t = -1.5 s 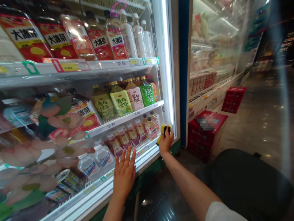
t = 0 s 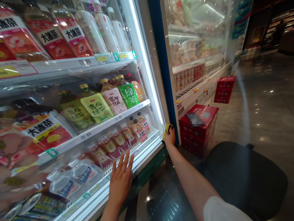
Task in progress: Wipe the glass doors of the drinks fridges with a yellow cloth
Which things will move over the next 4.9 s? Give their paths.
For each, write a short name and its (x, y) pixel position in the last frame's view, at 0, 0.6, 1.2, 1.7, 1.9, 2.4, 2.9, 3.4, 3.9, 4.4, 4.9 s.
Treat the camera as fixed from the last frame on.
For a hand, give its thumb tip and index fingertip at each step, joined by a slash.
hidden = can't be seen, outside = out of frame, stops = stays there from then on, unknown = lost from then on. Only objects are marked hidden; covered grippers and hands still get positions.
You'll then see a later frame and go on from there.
yellow and black cloth: (168, 130) (156, 133) (126, 154) (113, 177) (114, 164) (100, 173) (75, 200) outside outside outside outside
left hand: (128, 170)/(134, 155) (114, 185)/(116, 169) (97, 203)/(98, 185) (81, 220)/(79, 201) outside/(75, 205) outside/(65, 214) outside outside outside outside outside
right hand: (167, 130)/(168, 121) (153, 139)/(156, 129) (132, 159)/(128, 152) (121, 178)/(111, 177) (118, 172)/(110, 170) (106, 183)/(92, 182) (85, 205)/(64, 213) outside outside outside outside

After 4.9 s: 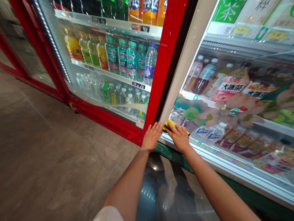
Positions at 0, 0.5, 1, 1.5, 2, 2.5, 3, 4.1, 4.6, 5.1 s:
yellow and black cloth: (171, 126) (165, 124) (166, 131) (179, 132) (197, 143) (208, 151) (225, 153) (266, 175) (280, 181) outside
left hand: (154, 136)/(162, 125) (149, 138)/(156, 127) (148, 143)/(155, 133) (157, 143)/(167, 134) (170, 144)/(183, 138) (187, 147)/(201, 145) (202, 153)/(216, 152) (221, 163)/(239, 164) (224, 162)/(241, 165) (224, 161)/(247, 164)
right hand: (169, 130)/(163, 125) (164, 130)/(159, 126) (165, 138)/(160, 134) (178, 142)/(171, 137) (197, 149)/(190, 145) (208, 154)/(201, 151) (227, 161)/(220, 155) (262, 177)/(284, 177) (286, 181)/outside outside

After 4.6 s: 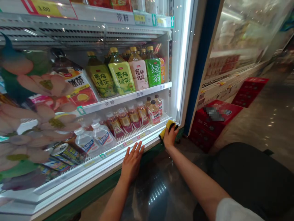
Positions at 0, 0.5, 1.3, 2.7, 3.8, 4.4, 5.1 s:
yellow and black cloth: (169, 128) (178, 118) (162, 115) (93, 166) (2, 205) outside outside
left hand: (135, 158)/(144, 146) (135, 156)/(145, 143) (130, 160)/(139, 146) (59, 213)/(72, 181) outside outside outside
right hand: (169, 127)/(175, 122) (177, 120)/(182, 117) (160, 122)/(162, 112) (98, 165)/(86, 166) (13, 209)/outside outside outside

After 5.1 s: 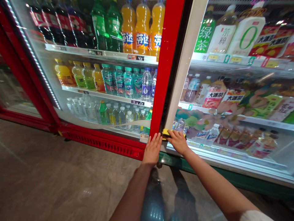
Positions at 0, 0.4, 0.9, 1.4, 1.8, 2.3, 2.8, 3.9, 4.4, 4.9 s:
yellow and black cloth: (167, 134) (170, 116) (174, 85) (199, 2) (184, 37) outside outside outside outside outside
left hand: (157, 150)/(162, 137) (160, 145)/(167, 132) (167, 117)/(174, 108) (171, 79)/(183, 65) (174, 74)/(181, 69) (182, 55)/(182, 47) (187, 47)/(184, 33) outside outside outside
right hand: (168, 140)/(167, 139) (171, 120)/(169, 119) (175, 90)/(171, 88) (198, 9)/(196, 5) (189, 41)/(184, 33) outside outside outside unknown

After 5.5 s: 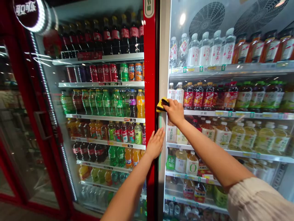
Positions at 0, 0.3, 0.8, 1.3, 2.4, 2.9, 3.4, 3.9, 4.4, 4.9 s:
yellow and black cloth: (163, 105) (163, 120) (163, 127) (161, 121) (161, 58) (159, 50) (158, 37) (157, 36) (160, 31) (134, 31)
left hand: (160, 144)/(165, 132) (159, 149)/(164, 138) (157, 150)/(163, 141) (153, 150)/(160, 143) (159, 105)/(162, 98) (158, 95)/(161, 85) (157, 89)/(161, 78) (155, 88)/(160, 78) (152, 85)/(155, 74) (131, 74)/(133, 64)
right hand: (166, 110)/(162, 107) (166, 122)/(161, 119) (167, 128)/(162, 125) (165, 125)/(161, 117) (164, 64)/(161, 56) (160, 54)/(160, 49) (159, 37)/(158, 32) (161, 39)/(158, 31) (164, 41)/(161, 30) (137, 43)/(130, 30)

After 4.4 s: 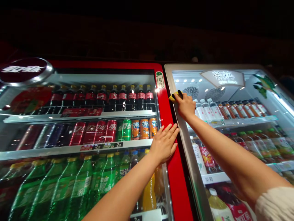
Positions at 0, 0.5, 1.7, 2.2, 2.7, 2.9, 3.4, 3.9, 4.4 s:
yellow and black cloth: (175, 96) (154, 95) (157, 90) (157, 93) (165, 117) (169, 134) outside outside outside
left hand: (177, 143)/(178, 129) (150, 131)/(151, 120) (118, 132)/(122, 120) (118, 132)/(123, 120) (144, 143)/(149, 130) (154, 150)/(160, 136) (165, 188)/(175, 173) outside outside
right hand: (180, 102)/(175, 96) (156, 103)/(149, 95) (158, 97)/(154, 90) (160, 100)/(155, 92) (171, 127)/(160, 117) (174, 146)/(163, 134) outside outside outside

